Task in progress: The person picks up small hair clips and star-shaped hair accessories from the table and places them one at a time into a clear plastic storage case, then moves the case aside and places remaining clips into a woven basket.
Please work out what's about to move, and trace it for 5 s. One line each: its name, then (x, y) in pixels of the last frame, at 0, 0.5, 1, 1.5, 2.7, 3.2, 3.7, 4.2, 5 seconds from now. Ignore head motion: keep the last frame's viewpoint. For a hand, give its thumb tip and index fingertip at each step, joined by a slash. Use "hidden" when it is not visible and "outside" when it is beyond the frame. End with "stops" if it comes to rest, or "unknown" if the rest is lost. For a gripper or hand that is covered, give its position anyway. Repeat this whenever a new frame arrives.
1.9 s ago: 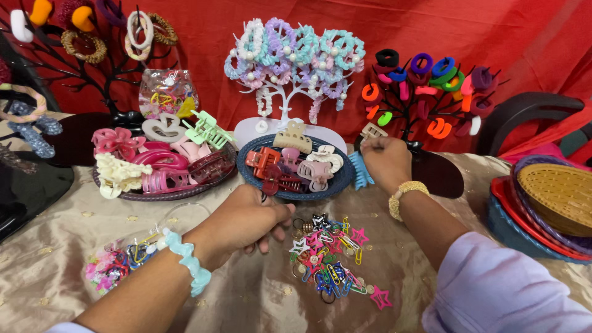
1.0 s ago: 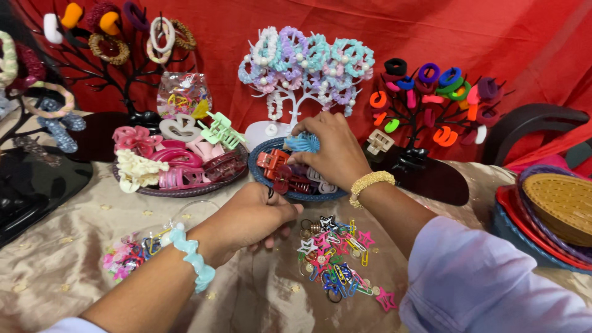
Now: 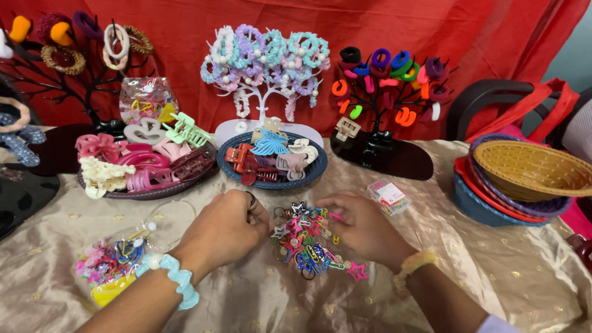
bunch of colorful paper clips and star hair clips: (305, 240) (320, 247) (316, 240) (303, 235) (296, 235) (304, 235) (300, 244) (301, 248) (320, 252)
left hand: (270, 228)/(264, 229) (293, 252)/(289, 233) (269, 242)/(267, 231) (269, 234)/(257, 233) (265, 242)/(262, 218) (249, 222)/(245, 224) (267, 231)/(270, 218) (263, 229)/(258, 228) (261, 230)/(265, 223)
right hand: (331, 225)/(320, 206) (336, 225)/(327, 210) (335, 241)/(334, 230) (310, 278)/(313, 264) (309, 253)/(309, 235) (331, 228)/(333, 214) (313, 245)/(305, 229) (298, 254)/(291, 226) (343, 254)/(336, 235)

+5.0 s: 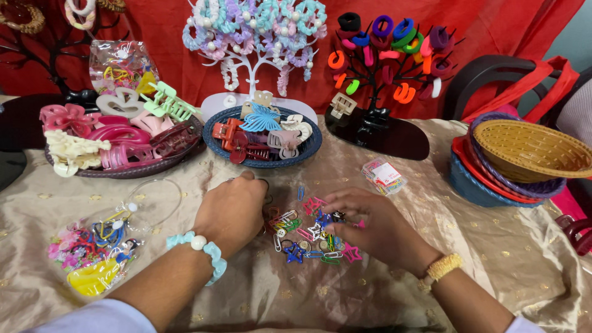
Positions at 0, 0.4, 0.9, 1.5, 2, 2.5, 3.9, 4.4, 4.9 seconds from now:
bunch of colorful paper clips and star hair clips: (310, 231) (310, 229) (312, 226) (317, 225) (311, 224) (307, 225) (286, 227) (274, 229) (299, 230)
left hand: (249, 210)/(253, 202) (255, 206)/(250, 200) (255, 213)/(254, 199) (259, 206)/(255, 204) (265, 204)/(266, 203) (274, 208)/(272, 207) (254, 203)/(257, 198) (236, 215)/(237, 210) (276, 237)/(270, 219)
right hand: (334, 234)/(327, 214) (324, 257)/(317, 219) (337, 225)/(334, 211) (346, 244)/(338, 204) (347, 207)/(338, 193) (329, 244)/(320, 208) (302, 218)/(293, 212) (288, 217)/(287, 211) (303, 198)/(300, 198)

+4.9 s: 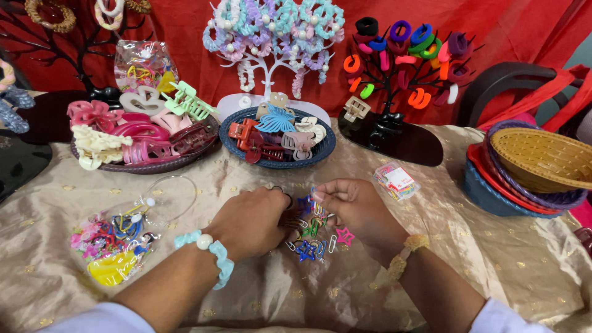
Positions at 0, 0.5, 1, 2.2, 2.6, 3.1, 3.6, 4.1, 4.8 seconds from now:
clear plastic pouch with princess print: (116, 242) (116, 242) (116, 242) (153, 224) (232, 213) (277, 205) (277, 207) (290, 193) (290, 190)
bunch of colorful paper clips and star hair clips: (313, 229) (309, 231) (304, 231) (290, 221) stops
left hand: (289, 235)/(284, 218) (278, 229)/(278, 215) (285, 210)/(281, 204) (174, 243)/(154, 215) (234, 234)/(228, 202) (281, 227)/(272, 200) (286, 236)/(257, 183) (300, 222)/(285, 158) (303, 221)/(281, 157)
right hand: (317, 198)/(314, 198) (327, 200)/(315, 194) (314, 173)/(286, 195) (301, 200)/(290, 203) (300, 194)/(289, 209) (305, 198)/(307, 199) (318, 193)/(321, 187) (325, 166)/(311, 160) (344, 156)/(333, 149)

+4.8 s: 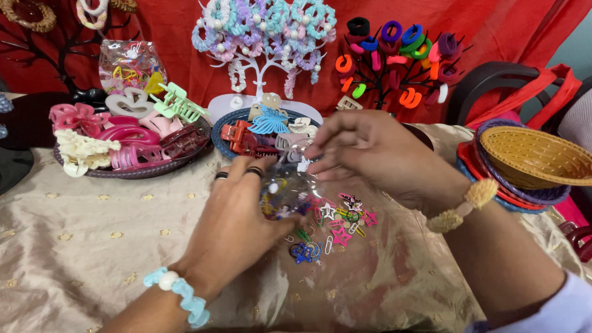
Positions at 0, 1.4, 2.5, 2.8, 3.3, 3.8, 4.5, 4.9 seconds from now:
clear plastic pouch with princess print: (282, 191) (235, 180) (251, 183) (254, 183) (265, 187) (221, 168) (214, 171) (214, 171)
bunch of colorful paper clips and star hair clips: (328, 227) (291, 228) (316, 225) (316, 225) (316, 225) (271, 228) (264, 226) (271, 229)
left hand: (295, 222)/(272, 158) (250, 207)/(215, 155) (262, 210)/(235, 157) (264, 212)/(239, 157) (282, 215)/(259, 160) (230, 195)/(195, 149) stops
right hand: (335, 155)/(323, 148) (297, 243)/(289, 216) (343, 184)/(344, 183) (344, 164)/(338, 166) (317, 96)/(275, 115) (254, 245)/(256, 218) (280, 218)/(257, 210) (282, 231)/(256, 217)

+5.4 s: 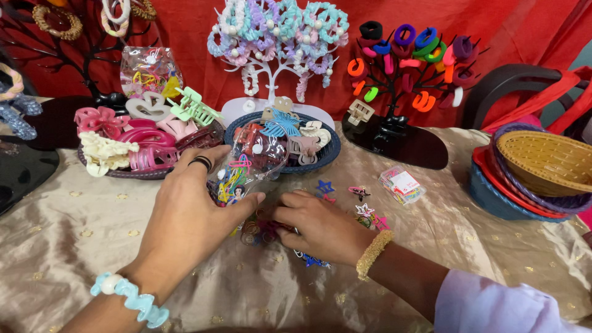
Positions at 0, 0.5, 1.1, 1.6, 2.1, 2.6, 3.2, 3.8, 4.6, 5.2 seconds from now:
clear plastic pouch with princess print: (240, 173) (238, 172) (249, 177) (270, 186) (267, 181) (265, 184) (260, 222) (257, 222) (202, 175) (186, 166)
bunch of colorful paper clips and star hair clips: (270, 231) (302, 237) (326, 236) stops
left hand: (253, 198)/(219, 153) (252, 199)/(218, 153) (261, 207)/(230, 151) (277, 214)/(262, 152) (276, 209)/(263, 151) (275, 215)/(247, 136) (150, 126)/(53, 49) (122, 111)/(8, 24) (224, 210)/(184, 131) (208, 202)/(158, 128)
right hand: (281, 236)/(277, 224) (291, 220)/(285, 206) (317, 164)/(312, 160) (298, 157)/(297, 153) (287, 168)/(286, 162) (307, 156)/(307, 138) (295, 170)/(288, 151) (294, 168)/(290, 148) (276, 145)/(264, 139) (278, 228)/(257, 220)

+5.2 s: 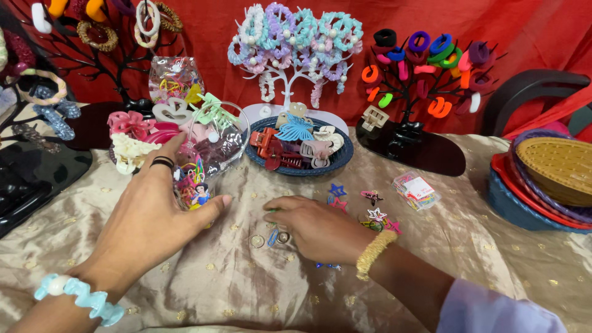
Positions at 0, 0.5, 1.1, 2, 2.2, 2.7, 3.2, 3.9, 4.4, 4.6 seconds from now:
clear plastic pouch with princess print: (202, 168) (226, 176) (239, 187) (233, 214) (233, 214) (233, 214) (246, 210) (255, 196) (259, 193) (249, 171)
left hand: (221, 202)/(176, 133) (245, 208)/(204, 137) (246, 208)/(200, 125) (142, 93)/(36, 11) (141, 91)/(37, 10) (215, 179)/(180, 112) (256, 246)/(235, 162) (259, 228)/(242, 159) (270, 215)/(246, 147) (262, 196)/(226, 153)
right hand: (288, 229)/(268, 221) (319, 232)/(308, 220) (299, 208)/(295, 201) (291, 201)/(290, 199) (291, 196)/(290, 198) (296, 189)/(293, 190) (300, 185)/(292, 182) (284, 167)/(280, 168) (290, 176)/(262, 159) (312, 149)/(299, 140)

